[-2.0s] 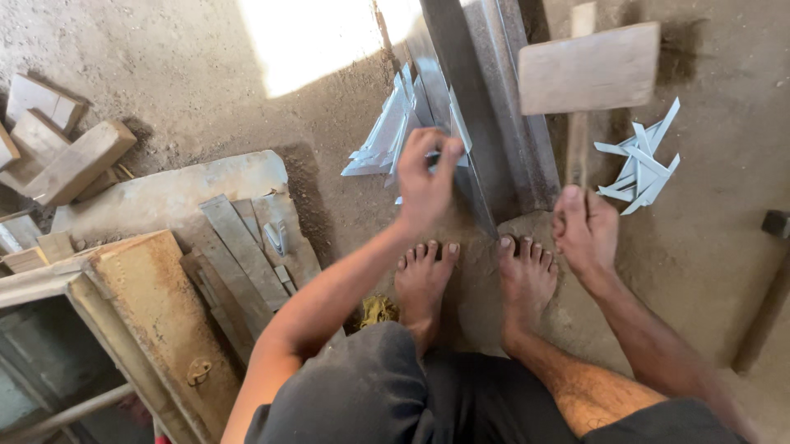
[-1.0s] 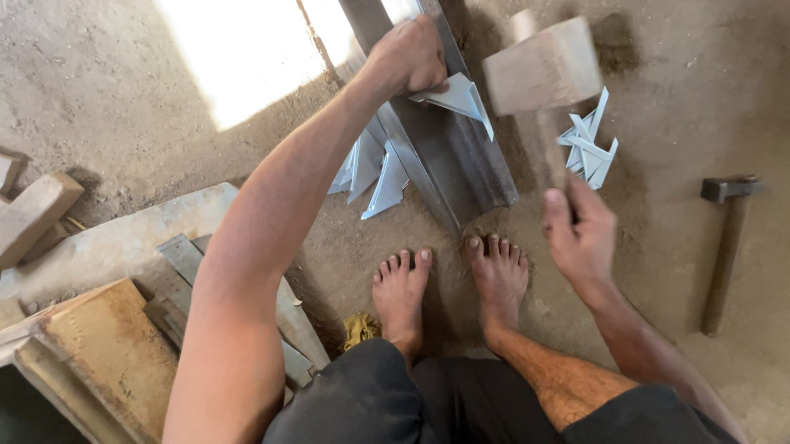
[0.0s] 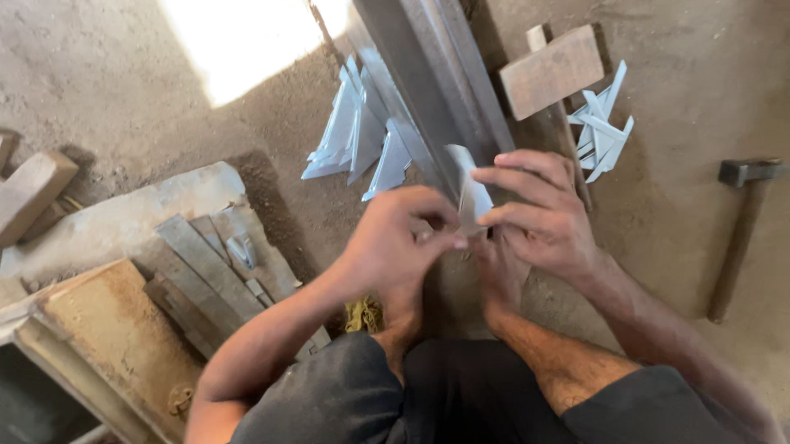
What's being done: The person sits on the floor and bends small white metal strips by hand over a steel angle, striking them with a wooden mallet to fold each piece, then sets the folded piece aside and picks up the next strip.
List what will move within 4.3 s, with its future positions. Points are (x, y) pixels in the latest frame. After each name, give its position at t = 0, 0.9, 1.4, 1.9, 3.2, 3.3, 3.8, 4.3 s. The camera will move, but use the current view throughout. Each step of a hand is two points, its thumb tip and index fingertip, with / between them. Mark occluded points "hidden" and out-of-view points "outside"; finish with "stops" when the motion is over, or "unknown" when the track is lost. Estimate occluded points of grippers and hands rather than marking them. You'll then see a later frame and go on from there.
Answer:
wooden mallet: (552, 72) (552, 72) (561, 69) (560, 113) (512, 78) (577, 39) (678, 28) (713, 164)
triangular white metal piece: (469, 191) (421, 134) (397, 101) (398, 100) stops
left hand: (453, 244)/(446, 225) (413, 139)/(411, 141) (378, 100)/(392, 106) (378, 100)/(380, 95) (380, 98)/(385, 96) (381, 96)/(395, 97) (384, 96)/(397, 98) (406, 97)/(377, 77)
right hand: (497, 221)/(487, 220) (496, 158)/(489, 145) (586, 157)/(605, 135) (547, 209)/(547, 214) (516, 184)/(538, 203) (562, 167)/(545, 190) (608, 174)/(556, 187) (738, 198)/(630, 198)

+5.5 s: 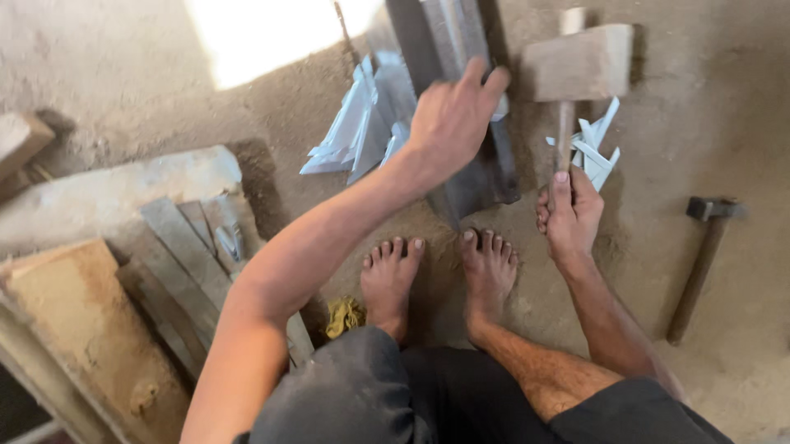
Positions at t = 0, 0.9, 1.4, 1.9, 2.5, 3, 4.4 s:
wooden mallet: (576, 65) (552, 98) (560, 100) (600, 75) (616, 126) (505, 118) (529, 71)
triangular white metal piece: (499, 106) (482, 102) (482, 100) (481, 99) hidden hidden hidden
triangular white metal piece: hidden hidden hidden hidden hidden (361, 101) (420, 135)
left hand: (471, 111)/(489, 81) (461, 133)/(463, 115) (460, 138)/(467, 112) (461, 136)/(465, 111) (479, 159)/(488, 137) (361, 150)/(360, 132) (419, 135)/(418, 115)
right hand: (564, 172)/(549, 181) (552, 191)/(549, 188) (557, 189)/(559, 178) (581, 184)/(576, 176) (596, 227)/(574, 216) (522, 208)/(513, 202) (535, 188)/(541, 203)

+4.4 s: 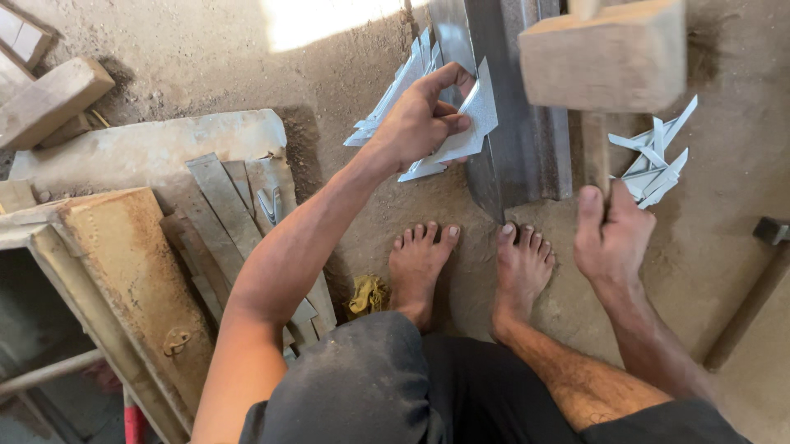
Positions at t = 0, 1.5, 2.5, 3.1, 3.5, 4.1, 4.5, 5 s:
wooden mallet: (601, 57) (764, 58) (692, 66) (675, 72) (632, 64) (603, 112) (603, 112) (677, 114)
triangular white metal piece: (473, 117) (472, 109) (551, 75) (531, 69) (527, 70) (551, 202) (508, 163) (464, 93)
left hand: (471, 117)/(473, 95) (472, 118)/(455, 106) (545, 36)/(551, 16) (529, 54)/(517, 31) (522, 57)/(517, 38) (514, 217)/(537, 196) (498, 152)/(481, 160) (450, 90)/(445, 97)
right hand: (587, 186)/(592, 203) (705, 215)/(630, 223) (651, 196)/(648, 182) (613, 199)/(613, 179) (603, 204)/(602, 187) (560, 219)/(571, 194) (557, 199)/(582, 172) (616, 223)/(613, 221)

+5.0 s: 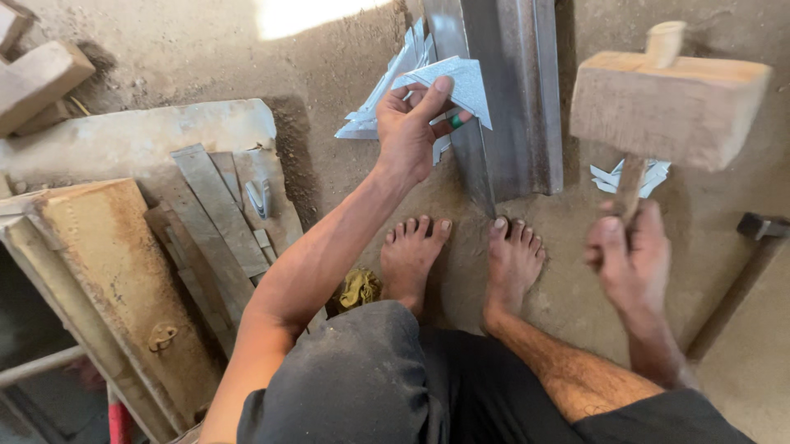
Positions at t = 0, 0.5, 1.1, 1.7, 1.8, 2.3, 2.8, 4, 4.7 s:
wooden mallet: (667, 109) (528, 110) (746, 169) (734, 41) (720, 73) (759, 253) (748, 247) (664, 58) (662, 92)
triangular white metal piece: (457, 85) (440, 74) (459, 85) (459, 83) (458, 82) (467, 84) (466, 85) (545, 74) (535, 86)
left hand: (443, 81)/(438, 89) (445, 81)/(440, 81) (448, 82)/(443, 84) (445, 82)/(443, 83) (445, 77)/(441, 82) (465, 82)/(440, 48) (465, 86)/(442, 59) (514, 119)/(537, 85) (495, 132)/(513, 104)
right hand: (606, 216)/(602, 215) (566, 205)/(581, 196) (633, 226)/(602, 206) (627, 191)/(593, 193) (574, 190)/(568, 195) (787, 261)/(698, 233) (729, 259)/(657, 230) (626, 179)/(607, 176) (606, 190)/(618, 171)

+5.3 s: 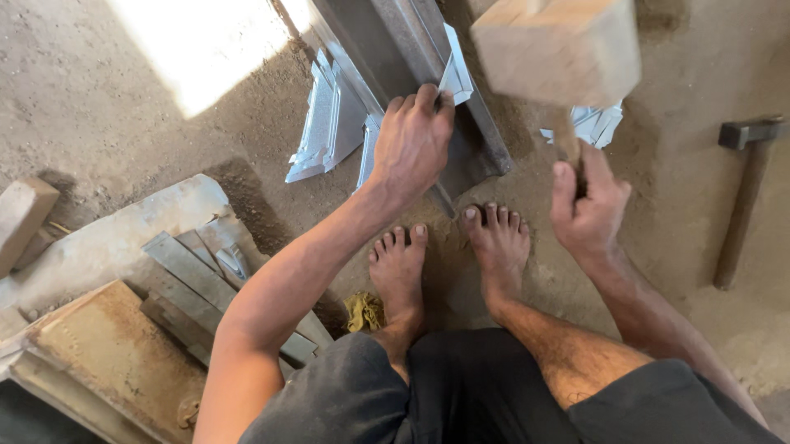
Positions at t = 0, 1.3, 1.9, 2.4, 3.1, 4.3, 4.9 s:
wooden mallet: (555, 52) (518, 71) (539, 45) (560, 22) (546, 90) (602, 29) (542, 44)
triangular white metal piece: (456, 72) (656, 107) stops
triangular white metal piece: hidden (371, 125) (393, 125) (394, 125) (395, 119) (395, 112) (390, 123)
left hand: (436, 127)/(444, 94) (372, 144)/(365, 110) (395, 136)/(379, 111) (395, 136)/(381, 110) (393, 134)/(380, 121) (394, 119)/(374, 118) (423, 157)/(390, 149)
right hand: (556, 155)/(563, 135) (534, 190)/(532, 171) (551, 183)/(541, 177) (561, 161)/(559, 176) (509, 181)/(526, 175) (559, 165)/(520, 189) (535, 162)/(525, 181)

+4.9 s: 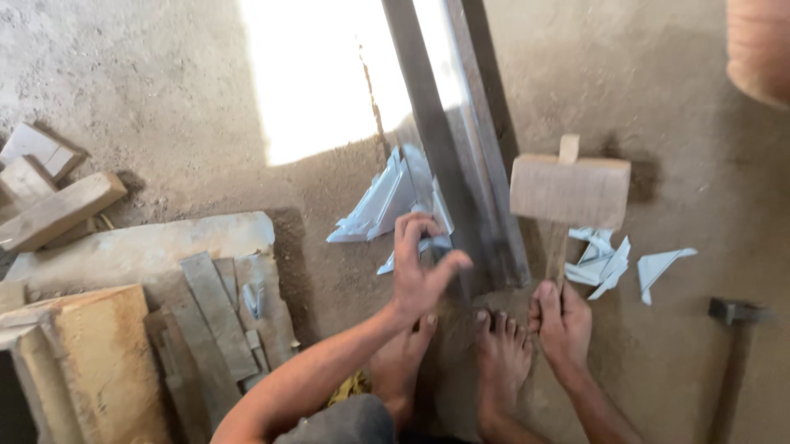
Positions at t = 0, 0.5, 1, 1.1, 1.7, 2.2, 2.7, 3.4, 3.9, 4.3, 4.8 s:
wooden mallet: (569, 191) (683, 168) (567, 190) (568, 180) (560, 201) (554, 213) (554, 213) (593, 208) (635, 309) (538, 199) (544, 174)
triangular white metal piece: (441, 216) (494, 189) (491, 188) (488, 190) (487, 191) (502, 307) (429, 206) (431, 199) stops
left hand: (461, 251)/(435, 237) (479, 169)/(464, 160) (481, 179)/(476, 164) (478, 178)/(476, 163) (477, 180)/(477, 169) (480, 330)/(484, 310) (421, 206)/(414, 211) (417, 195)/(422, 196) stops
right hand: (551, 283)/(538, 298) (627, 287)/(622, 265) (563, 297)/(571, 281) (563, 294)/(563, 280) (564, 298)/(573, 282) (514, 310)/(499, 296) (548, 280)/(574, 255) (584, 307)/(591, 294) (560, 325)/(557, 325) (556, 295)/(550, 307) (548, 281)/(543, 306)

